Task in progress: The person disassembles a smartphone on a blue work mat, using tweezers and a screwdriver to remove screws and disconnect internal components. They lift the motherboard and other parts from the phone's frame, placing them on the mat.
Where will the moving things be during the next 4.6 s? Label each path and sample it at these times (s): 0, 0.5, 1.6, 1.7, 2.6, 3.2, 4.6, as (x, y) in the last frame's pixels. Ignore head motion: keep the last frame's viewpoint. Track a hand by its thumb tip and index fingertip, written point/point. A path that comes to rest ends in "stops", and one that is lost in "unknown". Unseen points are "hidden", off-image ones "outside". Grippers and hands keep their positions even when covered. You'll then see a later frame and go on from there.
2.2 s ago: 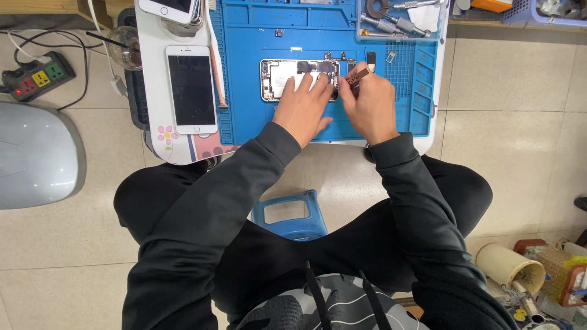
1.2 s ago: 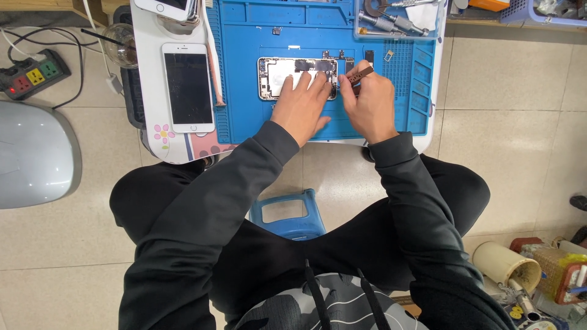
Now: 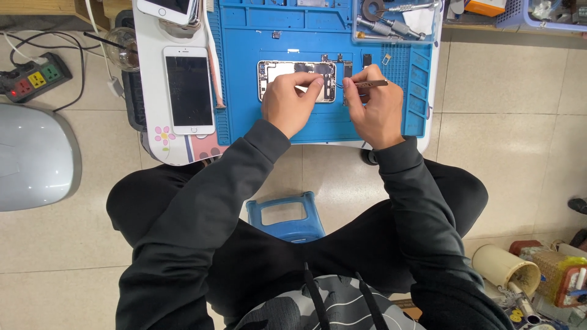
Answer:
metal tweezers: (363, 84) (362, 90) (367, 92) stops
left hand: (319, 81)/(321, 77) (327, 78)/(332, 80) (329, 76)/(336, 81) stops

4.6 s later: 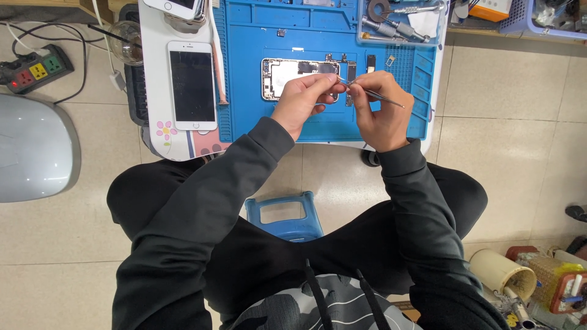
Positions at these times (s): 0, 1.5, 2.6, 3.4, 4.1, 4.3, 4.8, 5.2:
metal tweezers: (372, 93) (345, 103) (344, 103) (351, 105) (351, 96) (368, 75) (413, 41) (424, 40)
left hand: (334, 76)/(342, 80) (278, 130)/(276, 135) (262, 118)/(260, 124) (252, 113)/(255, 119) (250, 117)/(259, 117) (291, 98)/(281, 99) (308, 108)/(310, 93) (319, 117)/(313, 93)
right hand: (355, 84)/(356, 85) (328, 101)/(327, 106) (326, 101)/(327, 105) (334, 102)/(336, 105) (335, 92)/(337, 94) (355, 70)/(357, 71) (395, 38)/(392, 29) (423, 55)/(416, 51)

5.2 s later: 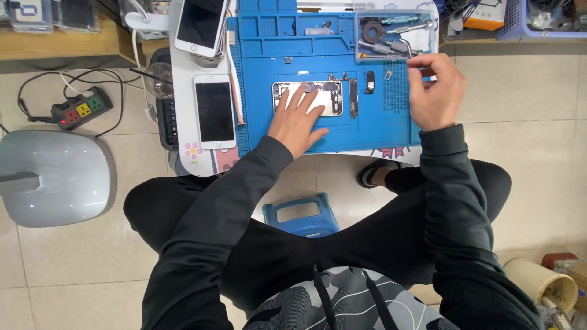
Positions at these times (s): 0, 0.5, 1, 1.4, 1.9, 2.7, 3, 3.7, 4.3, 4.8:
metal tweezers: (411, 55) (413, 105) (410, 103) stops
left hand: (328, 130)/(321, 109) (337, 130)/(329, 106) (322, 107)/(307, 91) (324, 107)/(311, 88) (329, 99)/(320, 82) (340, 100)/(328, 84) (344, 108)/(333, 93) (334, 103)/(328, 83) (337, 89)/(333, 75) (333, 86)/(334, 83)
right hand: (414, 67)/(408, 65) (417, 108)/(417, 100) (387, 80)/(386, 74) (343, 110)/(333, 75) (341, 110)/(336, 69) (344, 103)/(335, 70) (336, 109)/(334, 74) (340, 110)/(339, 73) (339, 111)/(338, 65) (340, 111)/(337, 72)

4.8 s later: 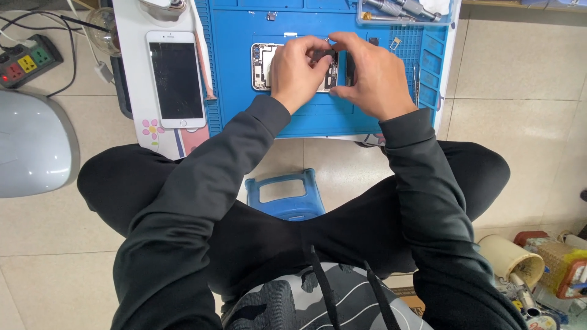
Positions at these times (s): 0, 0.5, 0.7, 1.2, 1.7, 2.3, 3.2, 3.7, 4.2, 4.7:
opened smartphone frame: (294, 68) (294, 67) (294, 67) (293, 66) (293, 66) (295, 67) (295, 70) (300, 73) (312, 51) (321, 55)
left hand: (328, 57)/(329, 53) (330, 56)/(329, 51) (316, 61)/(329, 60) (324, 70)/(327, 58) (324, 70)/(328, 58) (325, 72)/(311, 58) (305, 71)/(298, 49) (290, 62)/(284, 56) (304, 47)/(277, 3) (288, 68)/(291, 63)
right hand: (334, 89)/(334, 39) (333, 90)/(334, 38) (334, 90)/(333, 41) (334, 89)/(332, 40) (336, 87)/(330, 42) (331, 87)/(324, 53) (326, 94)/(325, 58) (323, 74)/(330, 63) (342, 55)/(337, 56) (325, 63)/(319, 52)

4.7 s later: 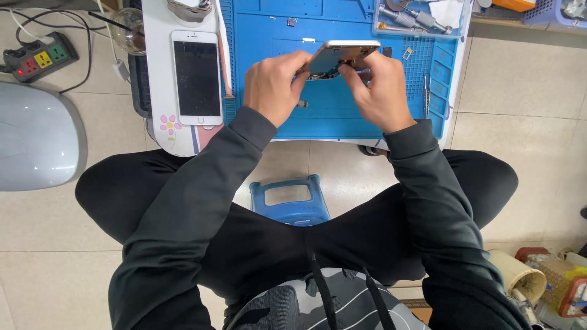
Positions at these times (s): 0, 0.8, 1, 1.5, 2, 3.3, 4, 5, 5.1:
opened smartphone frame: (339, 59) (328, 57) (328, 54) (326, 51) (328, 59) (326, 43) stops
silver precision screwdriver: (429, 21) (436, 25) (443, 26) (440, 21) (440, 21) (328, 61) (323, 63) (310, 66) (309, 67)
left hand: (306, 70)/(310, 66) (299, 75)/(302, 73) stops
right hand: (344, 66)/(338, 55) (421, 19)/(419, 15) (436, 21)/(443, 19) (434, 22)/(439, 17) (437, 19)/(439, 20) (316, 60)/(326, 65) (311, 63)/(322, 61) (311, 58)/(313, 61) (313, 62)/(311, 63)

